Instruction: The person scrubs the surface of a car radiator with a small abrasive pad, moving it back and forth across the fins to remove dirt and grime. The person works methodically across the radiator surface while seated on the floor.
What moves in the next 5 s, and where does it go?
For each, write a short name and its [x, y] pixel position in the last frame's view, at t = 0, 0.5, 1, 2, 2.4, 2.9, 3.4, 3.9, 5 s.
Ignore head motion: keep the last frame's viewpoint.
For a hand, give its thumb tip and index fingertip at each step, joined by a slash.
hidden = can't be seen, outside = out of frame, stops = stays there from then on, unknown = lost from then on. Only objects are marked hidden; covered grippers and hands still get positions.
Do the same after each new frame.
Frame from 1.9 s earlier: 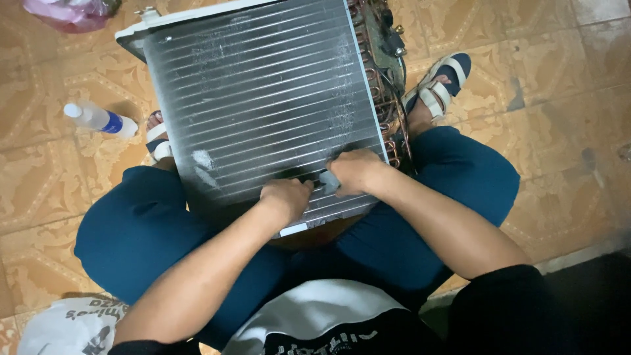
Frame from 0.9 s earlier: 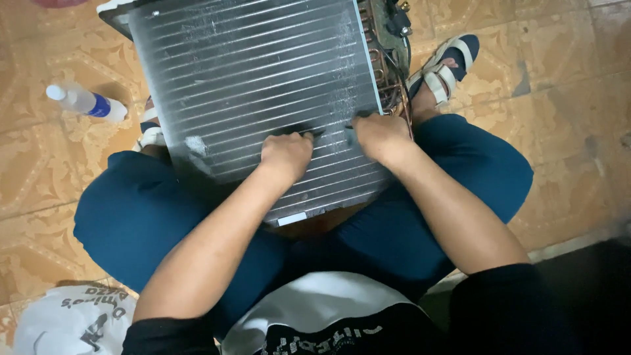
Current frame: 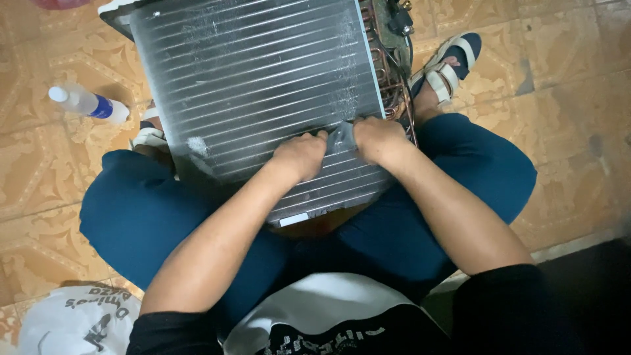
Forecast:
small grey scraping pad: [330, 139] [334, 137] [331, 112] [331, 110] [329, 121] [301, 133] [320, 137] [330, 102] [330, 103]
small grey scraping pad: [346, 134] [347, 133] [366, 93] [357, 107] [349, 116] [349, 125] [361, 125] [372, 89] [364, 94]
left hand: [310, 156]/[317, 142] [318, 155]/[321, 139] [320, 141]/[317, 115] [315, 134]/[316, 110] [308, 136]/[313, 124] [279, 138]/[283, 135] [293, 150]/[303, 137] [318, 129]/[306, 102] [330, 125]/[313, 106]
right hand: [366, 144]/[364, 141] [367, 144]/[364, 140] [386, 98]/[385, 97] [373, 113]/[375, 116] [371, 120]/[369, 118] [362, 133]/[359, 120] [368, 141]/[373, 123] [382, 104]/[390, 83] [381, 117]/[387, 101]

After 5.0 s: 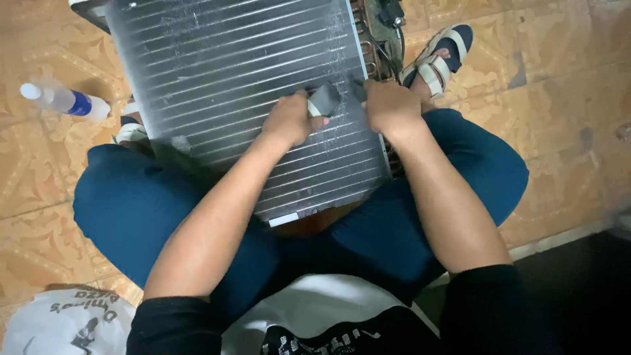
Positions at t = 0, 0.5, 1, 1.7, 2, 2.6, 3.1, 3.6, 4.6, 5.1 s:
small grey scraping pad: [358, 91] [350, 93] [348, 97] [344, 97] [343, 98] [347, 94] [343, 102] [343, 98] [340, 104] [340, 104]
left hand: [324, 122]/[306, 103] [316, 113]/[316, 107] [314, 117]/[313, 105] [317, 117]/[314, 104] [316, 119]/[313, 105] [312, 113]/[318, 98] [316, 119]/[313, 107] [315, 119]/[311, 106] [314, 122]/[312, 108] [310, 122]/[307, 107]
right hand: [375, 114]/[381, 98] [356, 102]/[365, 108] [359, 106]/[368, 116] [356, 102]/[362, 112] [359, 107]/[363, 115] [364, 101]/[361, 101] [356, 109]/[358, 102] [356, 104]/[360, 93] [355, 112]/[356, 108] [354, 111]/[357, 108]

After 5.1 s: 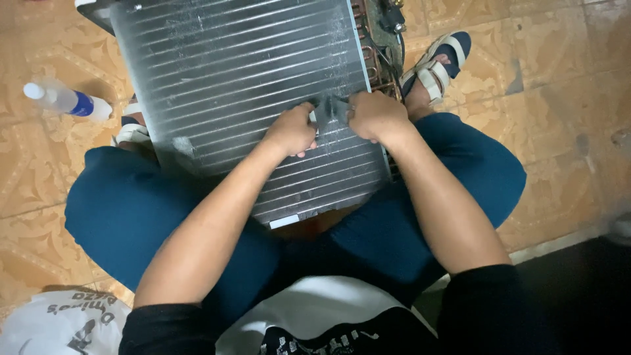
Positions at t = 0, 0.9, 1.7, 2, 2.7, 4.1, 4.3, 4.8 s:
left hand: [310, 127]/[307, 111] [304, 127]/[308, 105] [302, 128]/[299, 114] [302, 129]/[300, 114] [303, 137]/[306, 113] [316, 130]/[312, 117] [317, 132]/[314, 120] [320, 130]/[317, 120]
right hand: [354, 116]/[357, 113] [358, 113]/[357, 105] [354, 118]/[354, 110] [350, 120]/[349, 109] [364, 118]/[357, 103] [367, 113]/[359, 109] stops

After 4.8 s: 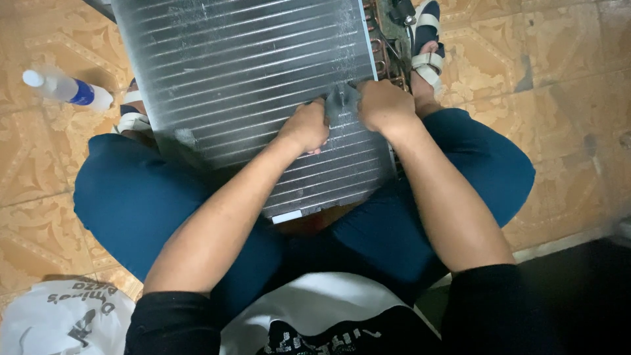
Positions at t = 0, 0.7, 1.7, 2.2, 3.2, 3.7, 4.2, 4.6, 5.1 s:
small grey scraping pad: [332, 104] [333, 105] [333, 106] [331, 101] [331, 102] [333, 97] [331, 81] [330, 102] [334, 108]
left hand: [324, 121]/[321, 112] [322, 125]/[319, 110] [323, 125]/[321, 113] [322, 120]/[321, 109] [322, 118]/[320, 110] [324, 114]/[326, 107] [324, 99]/[322, 91] [322, 115]/[319, 102] [323, 124]/[323, 113]
right hand: [369, 103]/[365, 103] [369, 102]/[363, 103] [363, 103]/[362, 105] [374, 102]/[366, 103] [370, 102]/[361, 94] [369, 114]/[362, 96] [376, 103]/[375, 104] [376, 109]/[374, 107] [381, 114]/[380, 108]

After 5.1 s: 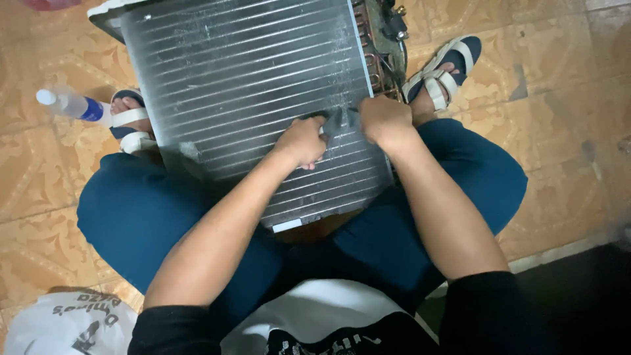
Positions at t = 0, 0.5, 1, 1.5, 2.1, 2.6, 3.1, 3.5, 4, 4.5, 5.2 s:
left hand: [321, 138]/[321, 127] [326, 141]/[324, 127] [327, 141]/[325, 130] [329, 145]/[326, 133] [327, 150]/[327, 150] [326, 148]/[329, 150] [329, 146]/[328, 148] stops
right hand: [378, 127]/[377, 121] [375, 135]/[372, 130] [374, 131]/[371, 131] [370, 128]/[367, 130] [368, 130]/[366, 131] [366, 128]/[365, 128] [364, 117]/[363, 118] [369, 130]/[367, 129] [370, 128]/[368, 130] [370, 127]/[367, 129] [372, 118]/[370, 122]

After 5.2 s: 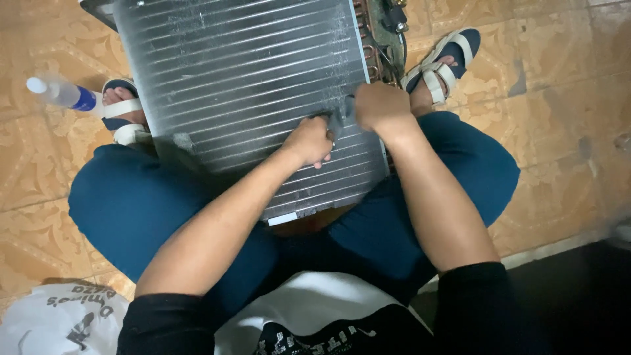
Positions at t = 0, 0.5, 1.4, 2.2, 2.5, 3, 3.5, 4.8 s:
left hand: [330, 136]/[328, 139] [331, 136]/[328, 135] [331, 135]/[326, 128] [328, 136]/[328, 134] [329, 135]/[326, 127] stops
right hand: [373, 112]/[371, 116] [371, 119]/[367, 119] [369, 124]/[368, 122] [368, 127]/[366, 123] [368, 121]/[366, 122] [376, 115]/[375, 115] [376, 114]/[373, 115] [371, 117]/[369, 119]

